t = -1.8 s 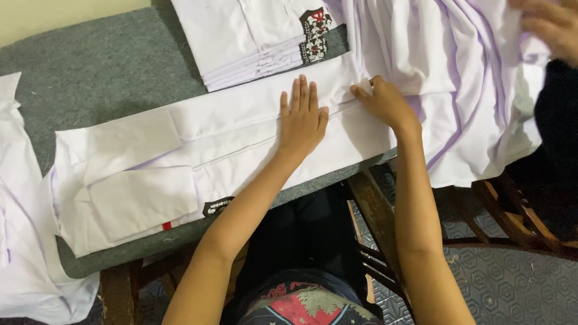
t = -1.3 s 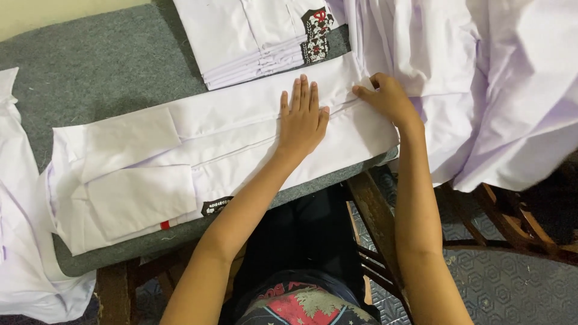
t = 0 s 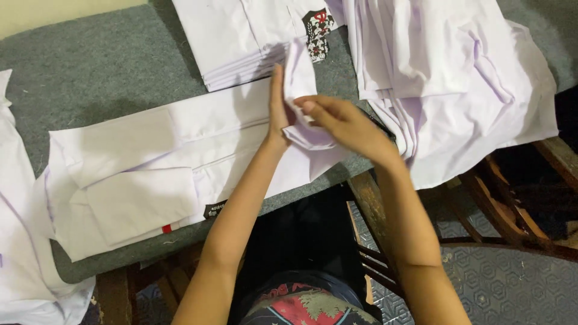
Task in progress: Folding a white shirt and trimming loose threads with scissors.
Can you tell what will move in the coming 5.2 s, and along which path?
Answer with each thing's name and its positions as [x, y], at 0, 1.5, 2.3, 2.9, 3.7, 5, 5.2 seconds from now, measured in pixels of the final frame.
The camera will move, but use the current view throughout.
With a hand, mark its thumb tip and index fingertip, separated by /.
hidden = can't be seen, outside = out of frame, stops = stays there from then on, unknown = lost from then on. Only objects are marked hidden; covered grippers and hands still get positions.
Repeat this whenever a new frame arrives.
white button-up shirt with black patch: [212, 155] [187, 160] [187, 159] [189, 161] stops
left hand: [289, 63]/[293, 55] [275, 74]/[264, 74] [270, 76]/[252, 67] [276, 165]/[274, 170] [269, 168]/[265, 158] [266, 191]/[263, 180] [264, 183]/[263, 173]
right hand: [303, 110]/[292, 106] [302, 173]/[285, 158] [288, 165]/[298, 161] [287, 179]/[274, 154] [279, 186]/[269, 170] [283, 181]/[278, 168] [279, 187]/[275, 169]

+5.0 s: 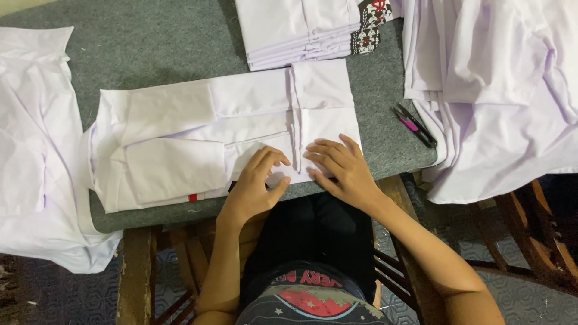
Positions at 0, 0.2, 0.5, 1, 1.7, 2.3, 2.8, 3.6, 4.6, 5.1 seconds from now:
left hand: [290, 178]/[289, 167] [289, 170]/[290, 159] [293, 179]/[292, 178] [305, 170]/[299, 160] [290, 168]/[286, 189] [302, 188]/[294, 151] [311, 204]/[297, 168] [306, 145]/[295, 107] [305, 101]/[312, 82] [285, 114]/[298, 112]
right hand: [309, 171]/[305, 157] [303, 176]/[302, 158] [307, 169]/[303, 155] [315, 159]/[310, 152] [315, 158]/[312, 153] [315, 159]/[312, 154] [313, 162]/[310, 154] [312, 101]/[315, 104] [327, 106]/[331, 102] [322, 119]/[316, 111]

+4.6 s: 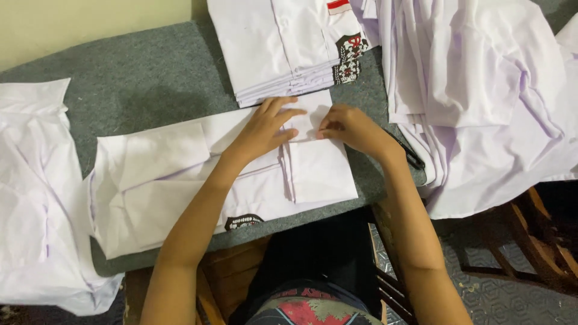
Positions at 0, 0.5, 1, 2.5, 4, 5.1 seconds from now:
left hand: [296, 133]/[301, 113] [278, 145]/[291, 142] [280, 119]/[274, 125] [298, 124]/[298, 101] [279, 111]/[276, 105] [308, 139]/[302, 112]
right hand: [317, 136]/[321, 132] [314, 148]/[308, 140] [306, 145]/[301, 143] [290, 148]/[290, 124] [299, 206]/[291, 180] [297, 135]/[303, 109]

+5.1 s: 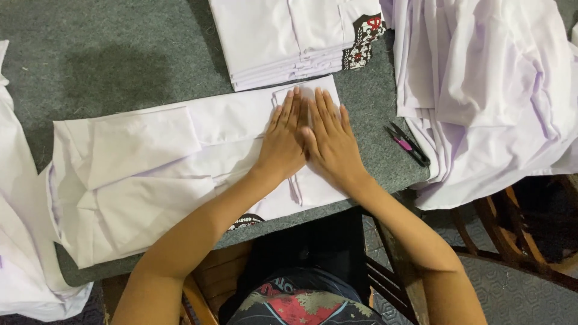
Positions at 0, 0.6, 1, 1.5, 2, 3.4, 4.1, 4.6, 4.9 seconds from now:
white button-up shirt with black patch: [203, 168] [205, 167] [206, 168] [205, 165] [207, 168] [268, 165] [193, 164] [202, 159] [202, 163]
left hand: [311, 132]/[305, 101] [309, 133]/[303, 99] [310, 133]/[304, 99] [309, 133]/[304, 98] [312, 132]/[304, 99] [383, 139]/[385, 90] [142, 170]/[144, 124] [127, 183]/[131, 146] [125, 201]/[137, 160]
right hand: [303, 129]/[309, 99] [309, 110]/[319, 87] [313, 109]/[325, 85] [306, 154]/[314, 125] [278, 193]/[299, 141] [334, 144]/[334, 111] [146, 174]/[154, 124] [141, 186]/[142, 149] [138, 186]/[145, 151]

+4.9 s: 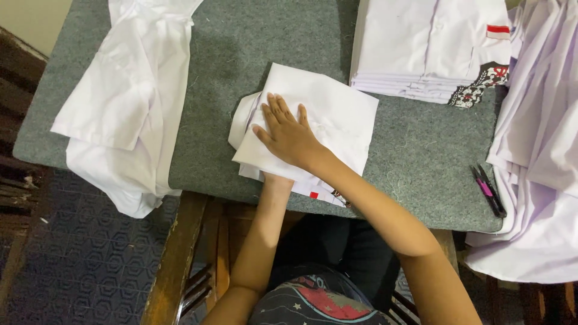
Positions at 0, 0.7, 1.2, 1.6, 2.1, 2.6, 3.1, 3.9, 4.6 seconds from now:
white button-up shirt with black patch: [305, 131] [304, 133] [307, 135] [301, 139] [365, 166] [373, 163] stops
left hand: [244, 133]/[261, 109] [238, 183]/[229, 162] [247, 163]/[243, 171] [242, 162]/[242, 164] [305, 118]/[303, 108] [335, 100]/[335, 90] [326, 131]/[315, 119] [316, 129]/[309, 129] [313, 203]/[302, 191]
right hand: [254, 128]/[264, 106] [254, 137]/[257, 113] [267, 122]/[264, 116] [292, 100]/[312, 94] [405, 149]/[409, 166] [424, 144]/[419, 158] [429, 137]/[437, 136] [352, 129]/[355, 114] [317, 134]/[339, 112]

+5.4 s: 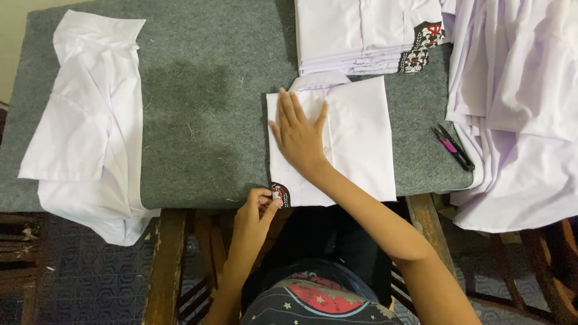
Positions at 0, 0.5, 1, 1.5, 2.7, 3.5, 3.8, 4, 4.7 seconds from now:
left hand: [279, 199]/[269, 195] [279, 188]/[258, 164] [314, 155]/[303, 127] [320, 129]/[303, 97] [309, 136]/[293, 108] [318, 150]/[314, 122] [318, 149]/[313, 121] [318, 150]/[314, 122] [283, 161]/[268, 141]
right hand: [270, 121]/[278, 98] [271, 123]/[268, 103] [343, 153]/[347, 130] [342, 120]/[349, 94] [349, 131]/[359, 106] [313, 197]/[330, 143] [309, 212]/[326, 155] [318, 221]/[324, 157] [368, 168]/[373, 145]

